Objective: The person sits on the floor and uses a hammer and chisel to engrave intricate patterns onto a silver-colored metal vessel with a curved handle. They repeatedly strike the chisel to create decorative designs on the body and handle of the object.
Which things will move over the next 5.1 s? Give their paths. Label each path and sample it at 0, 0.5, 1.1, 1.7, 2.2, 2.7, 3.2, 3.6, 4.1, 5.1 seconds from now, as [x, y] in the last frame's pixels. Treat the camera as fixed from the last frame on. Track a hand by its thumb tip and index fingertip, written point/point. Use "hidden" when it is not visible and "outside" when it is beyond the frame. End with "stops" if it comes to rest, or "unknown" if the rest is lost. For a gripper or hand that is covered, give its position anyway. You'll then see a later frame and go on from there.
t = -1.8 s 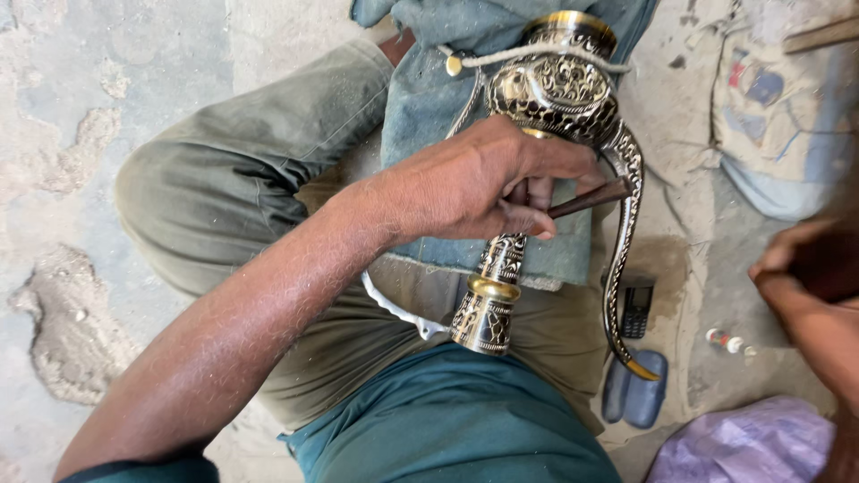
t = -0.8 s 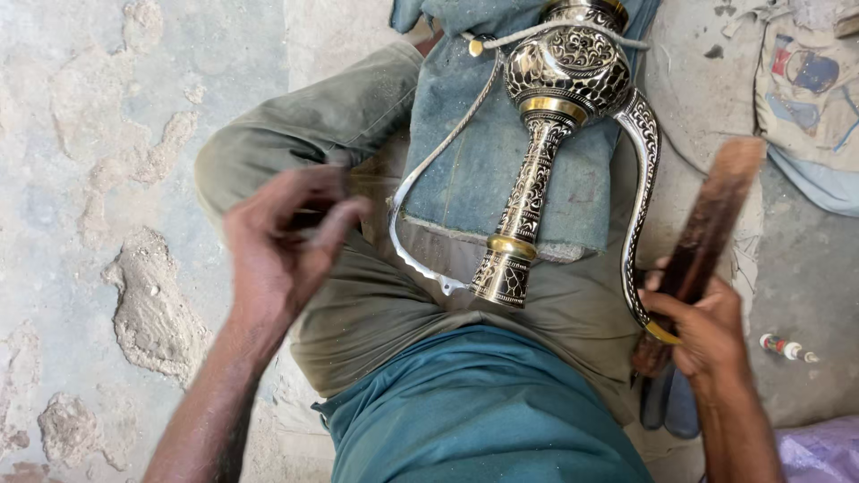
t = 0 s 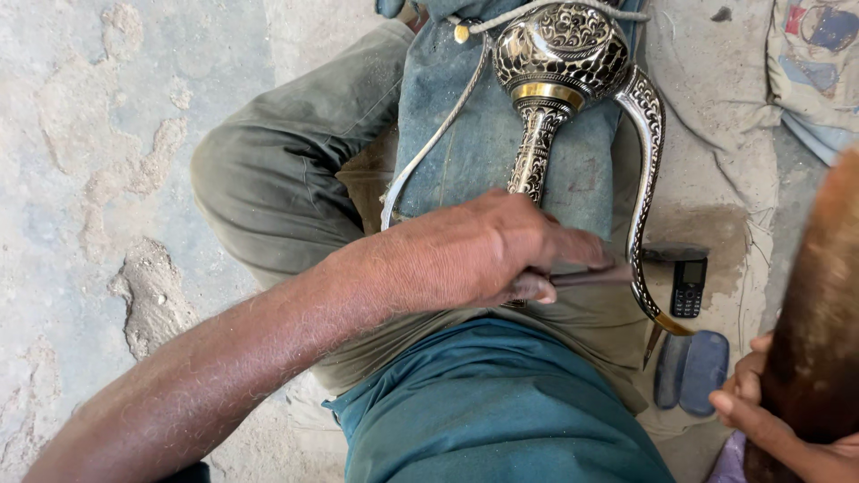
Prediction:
dark metal chisel: [570, 279] [568, 275] [562, 268] [556, 261] [555, 257] [552, 252] [548, 244] [560, 238] [542, 237] [451, 208]
wooden mallet stick: [819, 315] [759, 350] [833, 399] [770, 311] [746, 324] [775, 315] [806, 318] [692, 266] [649, 294] [604, 210]
left hand: [562, 303]/[627, 253] [545, 301]/[611, 249] [547, 292]/[610, 238] [546, 283]/[596, 235] [542, 285]/[590, 229] [542, 280]/[589, 227] [535, 274]/[572, 219] [554, 261]/[586, 210] [538, 265]/[562, 205] [459, 219]/[445, 186]
right hand: [725, 409]/[753, 362] [718, 429]/[746, 395] [743, 381]/[785, 360] [740, 400]/[767, 370] [735, 371]/[768, 361] [744, 371]/[773, 368] [724, 363]/[748, 363] [684, 364]/[703, 362] [681, 355]/[695, 336] [496, 316]/[504, 274]

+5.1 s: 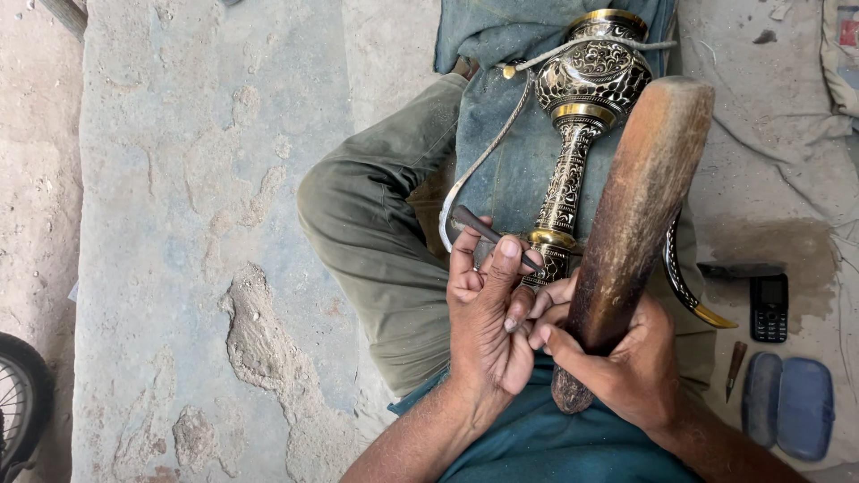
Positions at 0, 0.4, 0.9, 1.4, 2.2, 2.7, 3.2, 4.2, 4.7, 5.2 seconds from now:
dark metal chisel: [495, 237] [426, 238] [408, 281] [500, 245] [516, 237] [513, 239] [514, 240] [519, 242] stops
wooden mallet stick: [634, 235] [632, 244] [657, 215] outside [679, 135] [655, 125] [629, 55] [677, 139] [667, 99] [685, 65]
left hand: [501, 244]/[490, 222] [439, 241]/[418, 228] [432, 296]/[414, 284] [518, 264]/[509, 231] [528, 263]/[520, 219] [527, 260]/[517, 217] [529, 260]/[517, 228] stops
right hand: [542, 334]/[547, 295] [548, 332]/[552, 303] [582, 335]/[593, 256] [783, 216]/[809, 135] [787, 160]/[710, 109] [773, 129]/[689, 92] [760, 93]/[677, 58] [777, 146]/[693, 106] [784, 138]/[707, 94] [800, 137]/[744, 107]

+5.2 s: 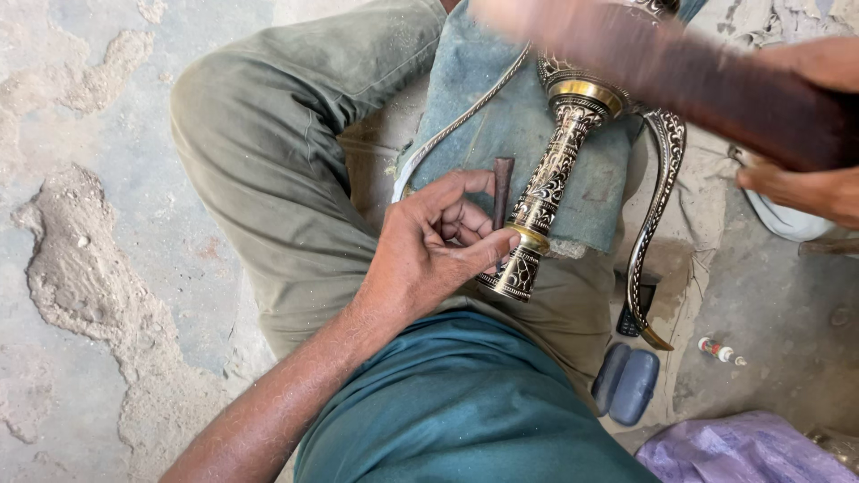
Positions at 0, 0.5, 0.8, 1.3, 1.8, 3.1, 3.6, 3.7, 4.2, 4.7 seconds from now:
dark metal chisel: [499, 212] [501, 212] [510, 216] [509, 205] [556, 214] [559, 208] [554, 207] [551, 204] [548, 205] [540, 204]
wooden mallet stick: [678, 67] [663, 144] [840, 231] [808, 81] [819, 178] [814, 242] [805, 151] [793, 168] [812, 217] [709, 166]
left hand: [510, 240]/[504, 188] [513, 240]/[508, 191] [511, 248]/[520, 185] [520, 242]/[523, 179] [546, 248]/[566, 184] [549, 245]/[566, 177] [546, 244]/[563, 175] [542, 244]/[561, 175] [541, 243]/[557, 170] [543, 238]/[555, 164]
right hand: [741, 171]/[708, 129] [732, 165]/[708, 128] [738, 165]/[720, 128] [755, 182]/[752, 151] [751, 275]/[771, 260] [767, 273]/[770, 243] [759, 253]/[771, 233] [774, 267]/[756, 234] [749, 235]/[757, 235] [757, 237]/[758, 219]

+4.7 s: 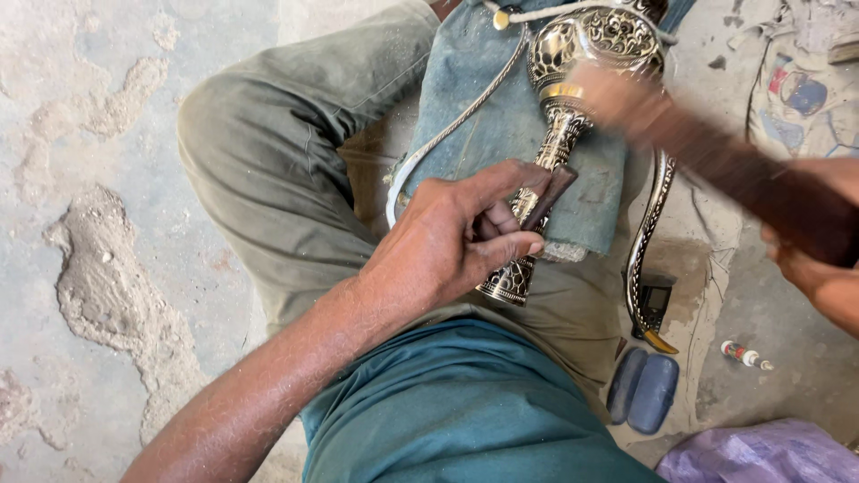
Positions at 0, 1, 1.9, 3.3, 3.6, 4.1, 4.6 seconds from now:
dark metal chisel: [540, 209] [534, 211] [541, 215] [558, 231] [480, 211] [489, 212] [494, 208]
wooden mallet stick: [725, 164] [794, 123] [795, 182] [744, 222] [816, 162] [815, 52] [657, 119]
left hand: [543, 244]/[555, 168] [535, 247]/[538, 188] [537, 252]/[547, 196] [548, 260]/[579, 203] [496, 238]/[484, 195] [506, 237]/[487, 185] [509, 243]/[494, 201]
right hand: [777, 238]/[778, 219] [783, 242]/[801, 241] [749, 260]/[753, 220] [754, 303]/[764, 290] [753, 252]/[769, 252] [727, 108]/[740, 76] [743, 134]/[733, 79]

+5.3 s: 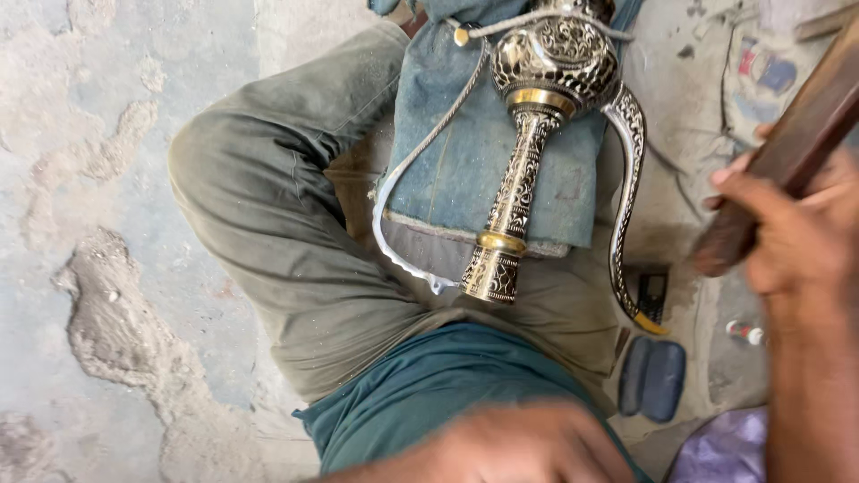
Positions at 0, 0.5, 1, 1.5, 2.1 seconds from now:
dark metal chisel: hidden hidden [563, 378] [531, 189] [541, 225]
wooden mallet stick: [788, 148] [614, 206] [599, 203] [579, 204] [584, 214]
left hand: [543, 370]/[553, 373] [540, 357]/[536, 330] [554, 404]/[581, 357] [542, 226]/[526, 208] [539, 259]/[551, 220]
right hand: [723, 179]/[757, 139] [559, 253]/[576, 239] [546, 242]/[562, 229] [543, 241]/[550, 223] [550, 247]/[552, 225]

